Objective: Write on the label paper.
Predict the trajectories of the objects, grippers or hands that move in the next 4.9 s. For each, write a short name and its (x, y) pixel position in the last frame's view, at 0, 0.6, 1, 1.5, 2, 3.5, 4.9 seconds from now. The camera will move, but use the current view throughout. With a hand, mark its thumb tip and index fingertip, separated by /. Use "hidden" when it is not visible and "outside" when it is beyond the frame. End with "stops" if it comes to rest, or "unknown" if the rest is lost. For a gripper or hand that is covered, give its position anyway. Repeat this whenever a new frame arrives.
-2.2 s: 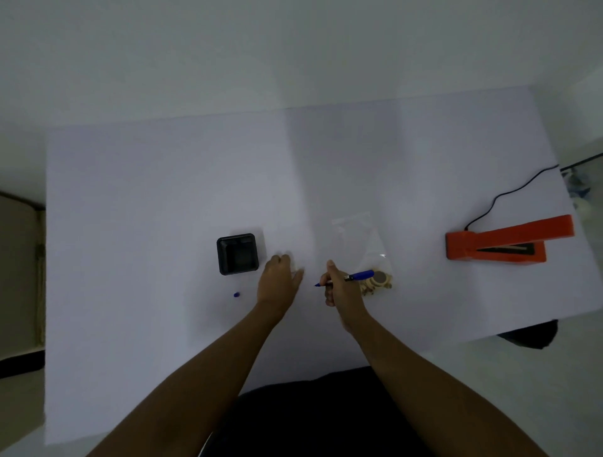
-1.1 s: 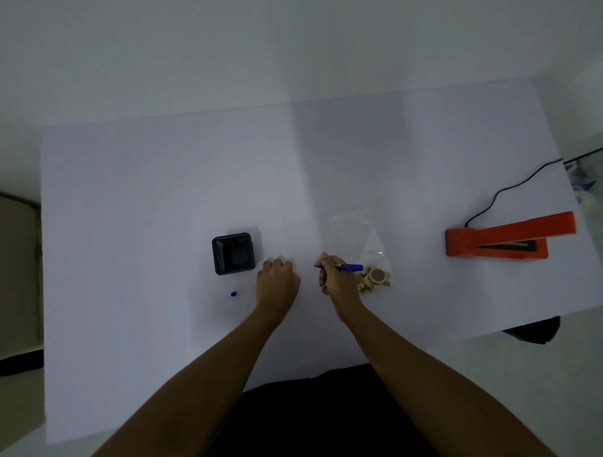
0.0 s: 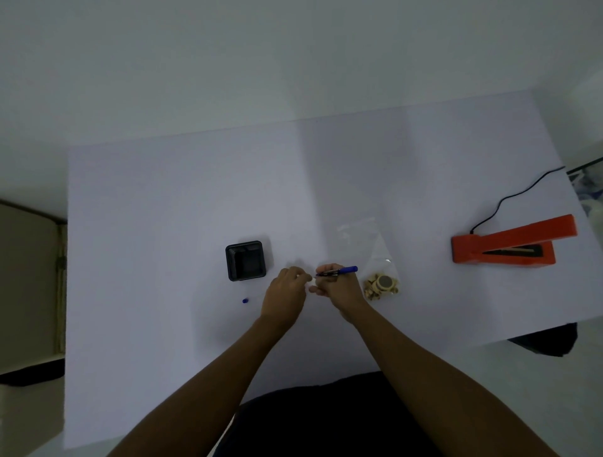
blue marker pen: (336, 271) (331, 269) (326, 273) (305, 278) (308, 275) (315, 279) (317, 281)
left hand: (302, 291)/(307, 280) (298, 287)/(300, 281) (296, 277)/(295, 280) (287, 277)/(289, 287) (290, 272)/(289, 286) stops
right hand: (320, 283)/(316, 274) (317, 279)/(314, 272) (312, 253)/(318, 267) (288, 266)/(291, 278) (295, 269)/(299, 281) (302, 268)/(305, 280) (302, 271)/(304, 284)

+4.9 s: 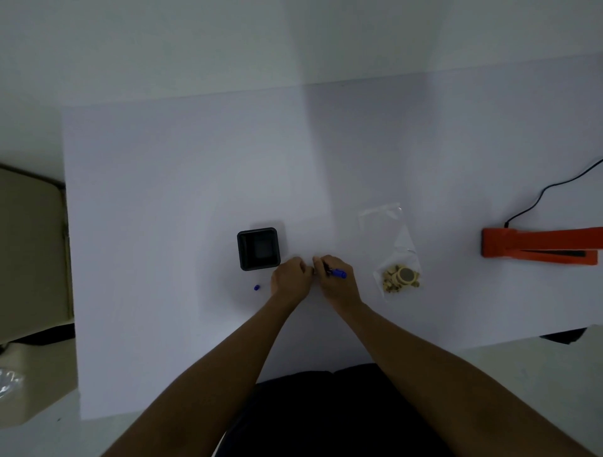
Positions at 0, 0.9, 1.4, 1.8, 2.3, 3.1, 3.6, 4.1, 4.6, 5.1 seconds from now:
blue marker pen: (334, 271) (334, 273) (334, 277) (334, 278) (339, 278) (333, 298) (309, 285) (325, 284) (333, 272) (250, 247)
small blue pen cap: (257, 287) (257, 287) (257, 287) (257, 287) (257, 287) (257, 287) (267, 277) (277, 276) (287, 279) (222, 243)
left hand: (308, 264)/(305, 274) (306, 265)/(304, 275) (307, 265)/(304, 275) (307, 265)/(304, 274) (307, 267)/(304, 275) (263, 291)/(250, 280) (252, 279)/(261, 274) (261, 283)/(275, 279) (275, 278)/(293, 286) (207, 238)/(216, 248)
right hand: (318, 260)/(320, 274) (319, 262)/(321, 278) (320, 266)/(322, 280) (319, 266)/(322, 280) (322, 262)/(322, 273) (314, 277)/(317, 286) (287, 266)/(285, 287) (299, 260)/(290, 283) (295, 255)/(295, 280) (304, 245)/(291, 257)

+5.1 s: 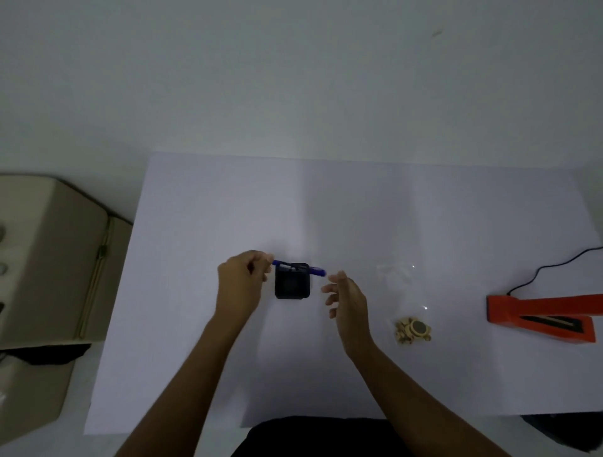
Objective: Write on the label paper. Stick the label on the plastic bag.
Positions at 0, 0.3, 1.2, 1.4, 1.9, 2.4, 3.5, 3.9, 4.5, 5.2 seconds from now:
blue marker pen: (299, 268) (288, 285) (281, 223) stops
small blue pen cap: (275, 262) (274, 246) (270, 211) stops
small white label: (339, 317) (339, 317) (339, 317) (339, 317) (348, 316) (344, 317) (349, 313) (365, 320) (414, 315) (405, 309)
white label backing paper: hidden hidden hidden hidden hidden hidden hidden hidden (386, 317) (350, 314)
black mesh pen holder: (292, 281) (292, 281) (285, 230) stops
left hand: (267, 255)/(272, 264) (276, 270)/(271, 279) (282, 229)/(269, 224) (287, 245)/(276, 231) (338, 324)/(339, 322) (344, 320)/(343, 311) (340, 308)/(338, 312) (361, 312)/(366, 313) (406, 311)/(402, 312) (399, 308)/(399, 307)
right hand: (340, 274)/(325, 285) (323, 281)/(317, 288) (304, 243)/(301, 234) (330, 262)/(324, 255) (363, 321)/(357, 313) (361, 327)/(352, 316) (358, 322)/(354, 317) (369, 311)/(358, 321) (425, 319)/(421, 312) (415, 310)/(410, 304)

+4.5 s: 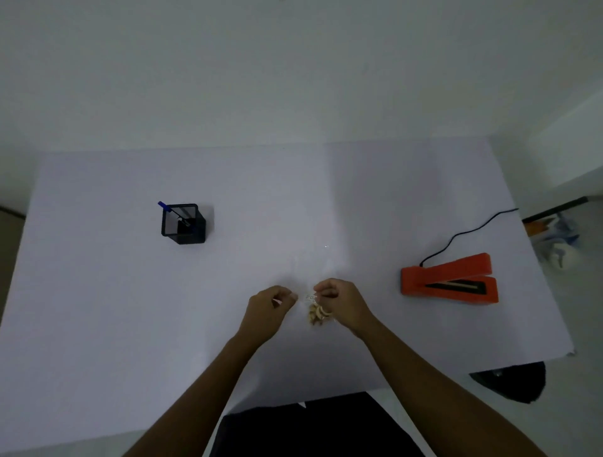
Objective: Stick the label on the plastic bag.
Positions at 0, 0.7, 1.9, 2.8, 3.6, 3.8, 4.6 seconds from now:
white label backing paper: (278, 302) (256, 302) stops
left hand: (294, 294)/(293, 295) (306, 290)/(308, 289) (310, 290)/(311, 296) (313, 285)/(303, 293) (303, 288)/(301, 291) (304, 287)/(301, 291) (301, 292)/(300, 291)
right hand: (319, 299)/(317, 293) (325, 290)/(320, 285) (322, 285)/(320, 278) (317, 286)/(329, 278) (317, 286)/(328, 277) (326, 283)/(329, 278) (318, 288)/(328, 278)

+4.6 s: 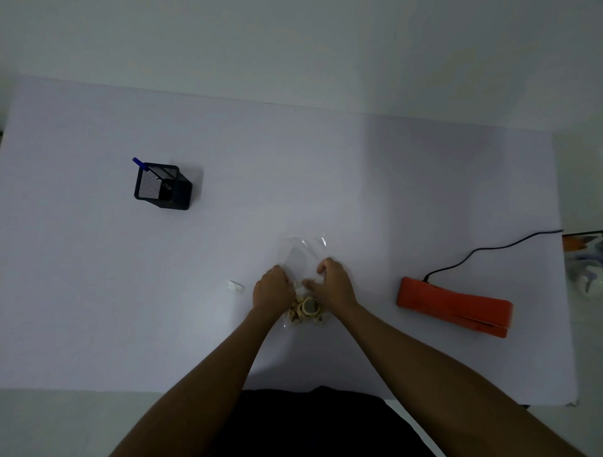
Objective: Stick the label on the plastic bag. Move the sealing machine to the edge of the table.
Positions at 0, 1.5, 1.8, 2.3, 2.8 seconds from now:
small white label: (301, 285) (292, 207) stops
clear plastic bag with wooden pieces: (305, 281) (294, 204) (295, 209) stops
left hand: (286, 283)/(285, 282) (280, 223)/(267, 220) (280, 227)/(264, 222) (331, 280)/(322, 265) (442, 344)/(452, 318)
right hand: (305, 282)/(319, 274) (316, 229)/(312, 220) (315, 239)/(316, 230) (361, 303)/(361, 295) (457, 363)/(469, 353)

